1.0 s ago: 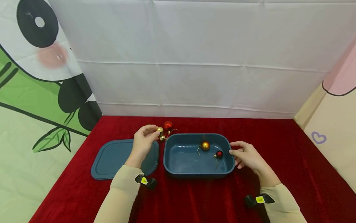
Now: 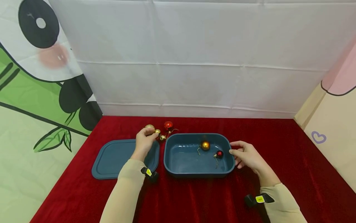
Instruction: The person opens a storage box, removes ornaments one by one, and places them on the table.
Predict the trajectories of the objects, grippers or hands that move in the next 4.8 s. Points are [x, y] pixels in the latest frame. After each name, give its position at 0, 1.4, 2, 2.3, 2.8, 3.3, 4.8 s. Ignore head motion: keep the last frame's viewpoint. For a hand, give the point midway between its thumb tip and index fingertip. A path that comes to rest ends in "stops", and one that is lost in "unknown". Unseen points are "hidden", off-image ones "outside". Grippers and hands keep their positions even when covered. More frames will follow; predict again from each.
left hand: [152, 131] [155, 131] [154, 132] [153, 132] [153, 131] [156, 130] [183, 132]

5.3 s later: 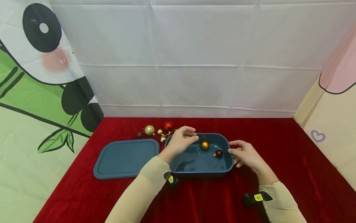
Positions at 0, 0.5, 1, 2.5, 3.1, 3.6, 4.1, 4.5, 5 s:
small dark red ball ornament: [219, 153] [219, 153] [219, 153] [219, 154] [218, 151] [218, 149] [210, 145] [203, 140] [196, 137]
left hand: [192, 134] [204, 139] [213, 145] [217, 151] [218, 150] [213, 147] [205, 142] [198, 139] [191, 134]

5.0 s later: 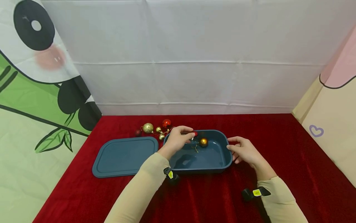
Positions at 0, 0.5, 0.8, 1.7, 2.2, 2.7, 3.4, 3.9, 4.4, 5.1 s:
small dark red ball ornament: [195, 134] [186, 130] [182, 128] [165, 126] [155, 128] [155, 132] [157, 134] hidden hidden hidden
left hand: [189, 132] [181, 129] [176, 126] [160, 123] [151, 126] [151, 130] [149, 130] [152, 129] [159, 128] [172, 125]

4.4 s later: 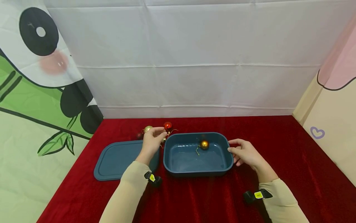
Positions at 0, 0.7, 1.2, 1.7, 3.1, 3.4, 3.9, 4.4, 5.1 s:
orange-gold ball ornament: [205, 144] [205, 144] [205, 144] [205, 144] [205, 146] [204, 148] [202, 152] [205, 149] [206, 139]
left hand: [160, 130] [173, 128] [185, 131] [195, 134] [202, 143] [202, 148] [200, 152] [202, 150] [203, 139]

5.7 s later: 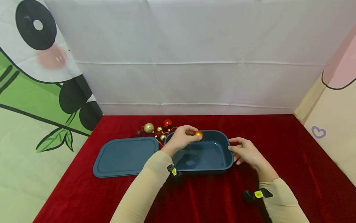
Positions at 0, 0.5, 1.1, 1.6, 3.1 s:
orange-gold ball ornament: [199, 136] [188, 132] [176, 127] [169, 122] [168, 128]
left hand: [195, 134] [185, 131] [172, 125] [164, 121] [164, 128]

